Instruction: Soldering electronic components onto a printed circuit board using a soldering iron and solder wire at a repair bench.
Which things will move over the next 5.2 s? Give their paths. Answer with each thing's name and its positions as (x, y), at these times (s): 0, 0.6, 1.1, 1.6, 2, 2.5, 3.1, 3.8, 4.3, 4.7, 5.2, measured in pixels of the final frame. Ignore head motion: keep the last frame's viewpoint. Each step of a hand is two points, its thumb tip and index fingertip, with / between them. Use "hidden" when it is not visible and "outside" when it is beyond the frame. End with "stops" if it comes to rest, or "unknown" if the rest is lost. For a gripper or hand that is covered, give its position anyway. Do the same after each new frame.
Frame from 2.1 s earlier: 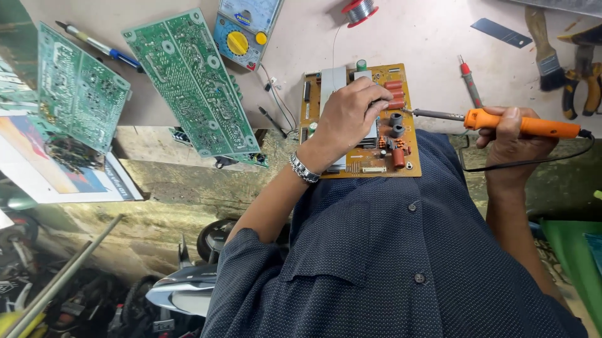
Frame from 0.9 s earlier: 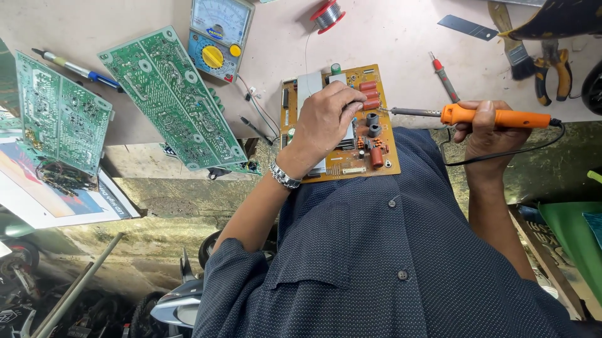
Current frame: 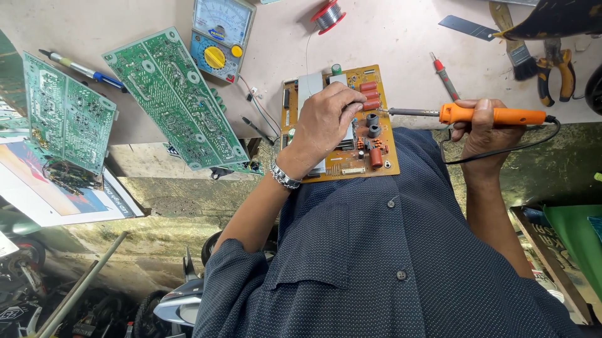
orange soldering iron: (468, 115) (467, 114) (467, 114) (465, 114) (465, 113) (465, 114) (465, 115) (553, 214) (473, 141) (466, 136) (461, 134)
left hand: (361, 104)/(364, 100) (361, 106)/(365, 100) (361, 105)/(365, 101) (368, 104)/(375, 94) (372, 104)/(378, 94) (369, 107)/(376, 95) (368, 108)/(378, 97) (371, 105)/(382, 92) (375, 110)/(383, 89) stops
right hand: (480, 99)/(461, 104) (479, 98)/(460, 105) (480, 97)/(461, 104) (477, 100)/(462, 107) (476, 98)/(461, 104) (478, 99)/(460, 105) (476, 102)/(461, 108) (565, 210)/(558, 210) (480, 140)/(479, 135) (475, 136)/(468, 132) (468, 132)/(460, 127)

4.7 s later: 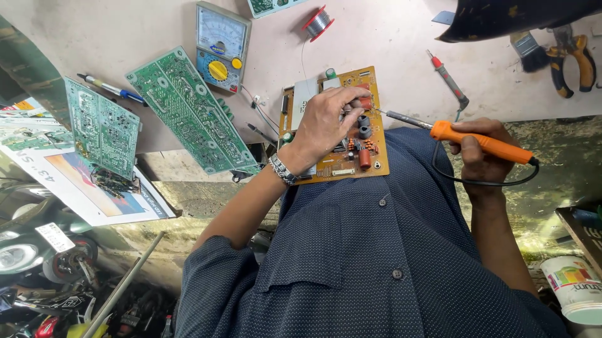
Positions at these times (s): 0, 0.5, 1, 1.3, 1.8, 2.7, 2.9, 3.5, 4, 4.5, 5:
orange soldering iron: (458, 135) (452, 133) (451, 132) (451, 132) (450, 133) stops
right hand: (467, 134)/(460, 130) (459, 131)/(450, 126) (457, 129)/(449, 124) (458, 128)/(450, 125) (455, 129)/(448, 125) (455, 130)/(448, 126) (456, 129)/(449, 126) (455, 127)/(447, 124) (456, 128)/(449, 124) (454, 127)/(447, 123) (452, 128)/(444, 124)

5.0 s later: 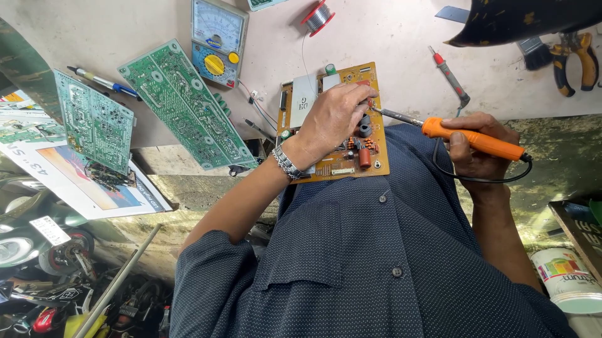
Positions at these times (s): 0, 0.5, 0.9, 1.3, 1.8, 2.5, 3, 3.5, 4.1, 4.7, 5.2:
orange soldering iron: (449, 132) (445, 133) (440, 134) (432, 137) (425, 138) (431, 137) (430, 137) (541, 173) (441, 137) (430, 137) (429, 136)
left hand: (367, 107)/(375, 95) (366, 107)/(376, 95) (366, 108)/(377, 95) (365, 108)/(377, 97) (361, 104)/(368, 96) (363, 105)/(371, 98) (363, 103)/(370, 95) (354, 104)/(362, 91) (362, 104)/(370, 89) stops
right hand: (456, 129)/(447, 124) (451, 129)/(445, 123) (446, 130)/(439, 124) (437, 135)/(428, 128) (427, 139)/(421, 130) (434, 137)/(426, 128) (438, 131)/(427, 128) (534, 166)/(540, 164) (447, 134)/(443, 127) (435, 134)/(431, 126) (432, 134)/(427, 127)

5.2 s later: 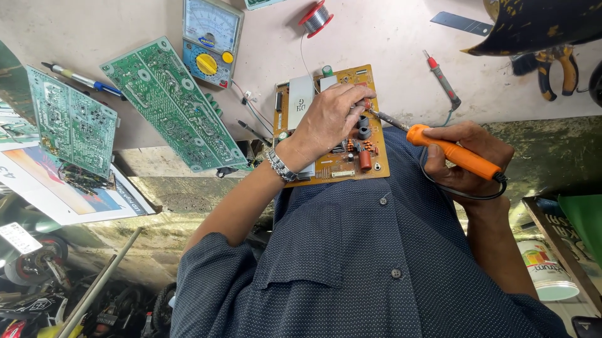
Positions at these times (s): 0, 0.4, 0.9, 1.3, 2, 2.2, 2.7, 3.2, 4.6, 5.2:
orange soldering iron: (432, 141) (446, 151) (433, 142) (431, 142) (432, 143) (430, 142) (430, 142) (453, 150) (523, 146) outside
left hand: (366, 107)/(373, 96) (366, 108)/(374, 95) (365, 109)/(374, 97) (363, 110)/(374, 97) (362, 111)/(374, 99) (362, 111)/(374, 97) (363, 110)/(374, 97) (365, 105)/(373, 91) (368, 103)/(374, 90) (380, 110)/(385, 100)
right hand: (435, 139)/(430, 132) (451, 151)/(446, 141) (436, 140)/(432, 134) (434, 141)/(429, 133) (434, 141)/(430, 133) (433, 141)/(429, 133) (431, 141)/(428, 133) (460, 150)/(456, 140) (531, 151)/(530, 140) (601, 207)/outside

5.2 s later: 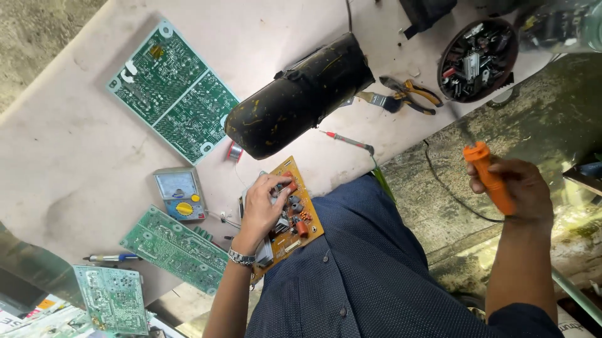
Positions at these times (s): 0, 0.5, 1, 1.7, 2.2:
orange soldering iron: (480, 160) (501, 67) hidden hidden hidden
right hand: (497, 178)/(494, 169) (499, 79)/(512, 66) (390, 121)/(395, 113) (288, 187)/(284, 181) (290, 187)/(288, 181)

